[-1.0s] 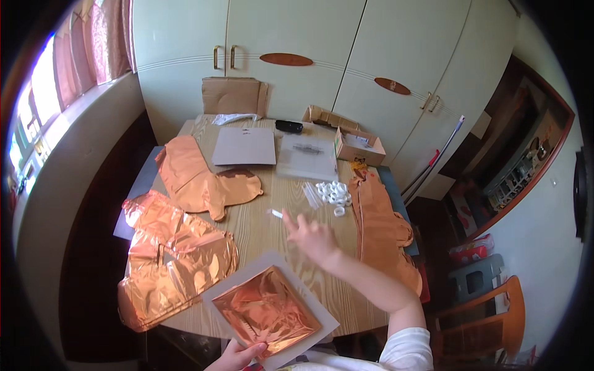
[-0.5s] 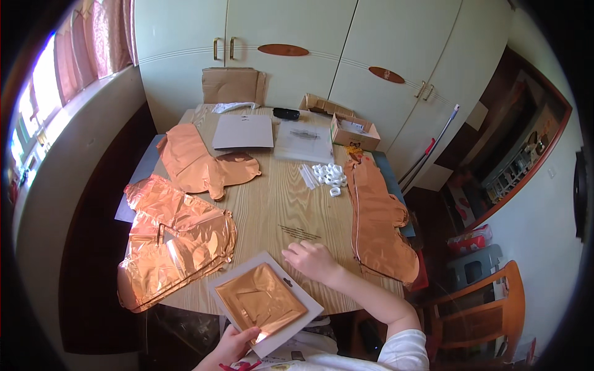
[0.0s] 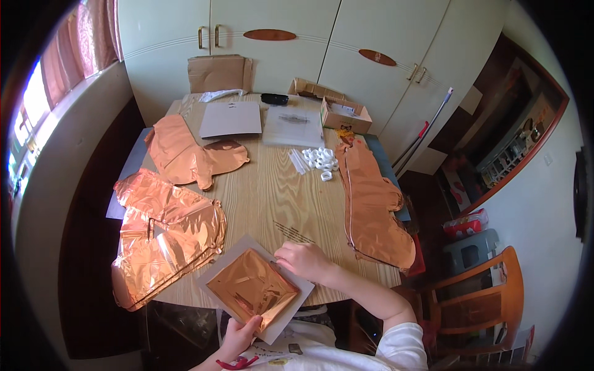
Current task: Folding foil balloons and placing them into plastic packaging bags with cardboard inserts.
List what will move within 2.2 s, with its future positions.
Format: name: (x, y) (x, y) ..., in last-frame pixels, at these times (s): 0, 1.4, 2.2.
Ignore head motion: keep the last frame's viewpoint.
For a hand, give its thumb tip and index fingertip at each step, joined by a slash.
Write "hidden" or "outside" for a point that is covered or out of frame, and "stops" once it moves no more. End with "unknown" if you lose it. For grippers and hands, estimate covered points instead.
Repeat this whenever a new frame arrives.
folded copper foil balloon on cardboard insert: (253, 288) (260, 290) (268, 286)
clear plastic packaging bag: (290, 239) (269, 262) (266, 280)
left hand: (257, 317)/(261, 314) (274, 320)/(276, 314) (265, 318)/(273, 315)
right hand: (279, 261)/(280, 257) (263, 284)/(264, 283) (264, 297)/(262, 293)

